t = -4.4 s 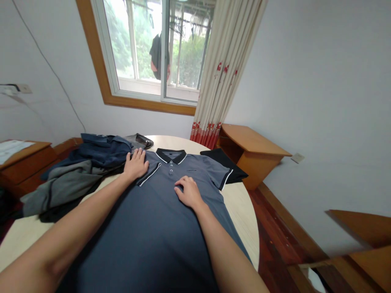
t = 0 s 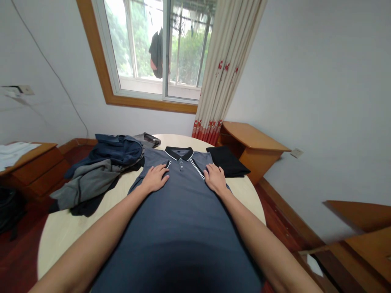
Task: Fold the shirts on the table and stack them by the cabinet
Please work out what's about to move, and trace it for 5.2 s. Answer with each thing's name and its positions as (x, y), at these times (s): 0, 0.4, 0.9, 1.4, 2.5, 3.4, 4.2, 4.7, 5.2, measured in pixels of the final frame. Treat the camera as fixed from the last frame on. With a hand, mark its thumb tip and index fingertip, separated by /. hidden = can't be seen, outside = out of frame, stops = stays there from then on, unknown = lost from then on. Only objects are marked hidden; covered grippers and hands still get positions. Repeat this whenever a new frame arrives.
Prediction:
blue-gray polo shirt: (179, 216) (178, 208) (178, 208) (178, 218) (175, 227) (195, 233) (191, 206) (193, 205) (195, 208)
left hand: (168, 175)/(169, 170) (161, 163)/(157, 156) (167, 159)/(163, 154) (170, 181)/(166, 171) (122, 246)/(125, 229) outside/(193, 244) (159, 160)/(162, 157) (162, 155)/(161, 155) (170, 153)/(169, 152)
right hand: (206, 170)/(205, 165) (197, 160)/(200, 157) (194, 158)/(198, 154) (182, 176)/(185, 168) (204, 193)/(203, 187) (206, 194)/(203, 189) (167, 231)/(163, 222) (173, 245)/(164, 242) (184, 248)/(174, 251)

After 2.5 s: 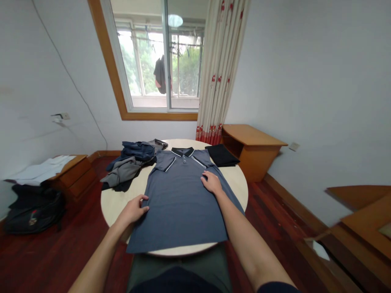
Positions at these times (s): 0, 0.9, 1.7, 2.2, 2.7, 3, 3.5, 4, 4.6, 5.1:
blue-gray polo shirt: (181, 199) (194, 198) (195, 192) (195, 188) (196, 188) (195, 190) (191, 188) (191, 188) (192, 187) (192, 185)
left hand: (148, 207)/(149, 199) (185, 229)/(193, 206) (168, 158)/(170, 156) (170, 155)/(169, 155) (176, 153)/(175, 152) (178, 155)/(176, 152) (178, 156)/(175, 153) (181, 168)/(178, 161) (182, 210)/(182, 199) (201, 193)/(202, 194)
right hand: (202, 178)/(202, 175) (204, 179)/(202, 176) (176, 198)/(173, 195) (180, 206)/(174, 205) (187, 206)/(181, 209) (188, 192)/(186, 191) (193, 177)/(194, 171) (196, 176)/(195, 171) (197, 176)/(197, 171) (220, 185)/(226, 176)

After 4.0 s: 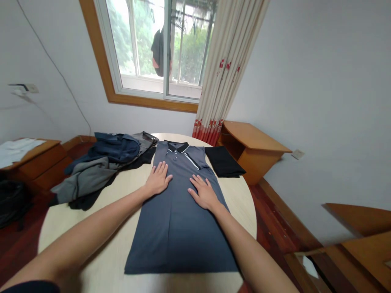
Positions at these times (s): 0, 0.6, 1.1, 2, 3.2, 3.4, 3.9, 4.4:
blue-gray polo shirt: (181, 203) (183, 206) (183, 202) (178, 203) (177, 199) (176, 198) (177, 195) (175, 194)
left hand: (171, 174)/(168, 165) (165, 250)/(168, 226) (195, 222)/(195, 220) (192, 243)/(202, 241) (197, 256)/(188, 250) (198, 251)/(189, 248) (196, 253)/(194, 246) (202, 244)/(207, 236)
right hand: (189, 190)/(189, 180) (191, 189)/(192, 180) (219, 206)/(228, 192) (203, 166)/(202, 165) (184, 155)/(185, 151) (187, 152)/(188, 150) (180, 148)/(184, 144) (182, 152)/(186, 147)

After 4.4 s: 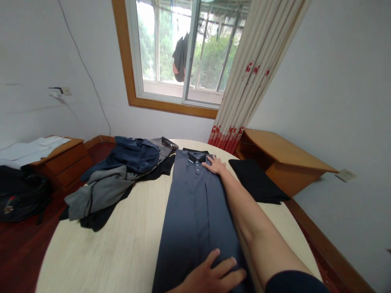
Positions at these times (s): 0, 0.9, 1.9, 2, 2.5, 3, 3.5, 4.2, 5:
blue-gray polo shirt: (197, 216) (198, 230) (200, 245) (199, 242) (200, 239) (208, 291) (199, 199) (200, 214) (196, 247)
left hand: outside outside/(248, 289) (177, 212)/(180, 202) (172, 207)/(177, 202) (163, 242)/(181, 232) outside (177, 190)/(170, 179) (168, 257)/(163, 238) (174, 201)/(172, 189)
right hand: (203, 163)/(208, 156) (208, 193)/(207, 180) outside/(220, 271) (239, 254)/(227, 230) (233, 245)/(223, 231) outside (229, 189)/(227, 189) (238, 251)/(237, 239) (218, 202)/(215, 195)

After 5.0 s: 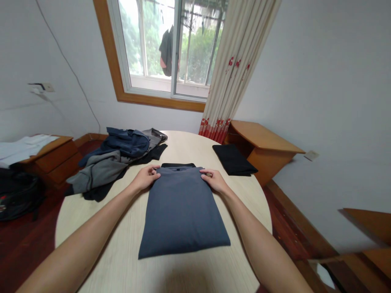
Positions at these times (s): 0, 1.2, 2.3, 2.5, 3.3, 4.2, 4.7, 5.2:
blue-gray polo shirt: (182, 209) (182, 206) (182, 208) (182, 208) (182, 202) (182, 184) (184, 185) (186, 181)
left hand: (163, 175)/(162, 168) (160, 170)/(157, 164) (166, 175)/(169, 165) (179, 189)/(180, 177) (185, 203)/(184, 189) (168, 186)/(168, 176) (156, 190)/(167, 183) (160, 189)/(166, 187)
right hand: (201, 176)/(199, 172) (203, 172)/(200, 168) (197, 177)/(196, 167) (183, 186)/(182, 174) (188, 188)/(192, 176) (195, 179)/(197, 170) (214, 194)/(205, 176) (213, 186)/(209, 185)

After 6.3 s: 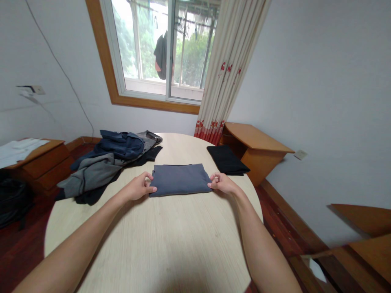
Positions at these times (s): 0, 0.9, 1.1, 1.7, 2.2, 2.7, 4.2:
blue-gray polo shirt: (180, 179) (181, 194) (180, 190) (179, 189) (179, 187) (180, 183) (172, 193)
left hand: (157, 189)/(153, 180) (157, 184)/(152, 186) (156, 177)/(153, 178) (159, 186)/(155, 177) (156, 175)/(153, 168) (181, 195)/(180, 181) (172, 187)/(169, 175)
right hand: (206, 186)/(212, 180) (201, 179)/(202, 170) (202, 176)/(203, 167) (201, 173)/(202, 165) (201, 169)/(201, 164) (175, 188)/(174, 176) (187, 181)/(187, 184)

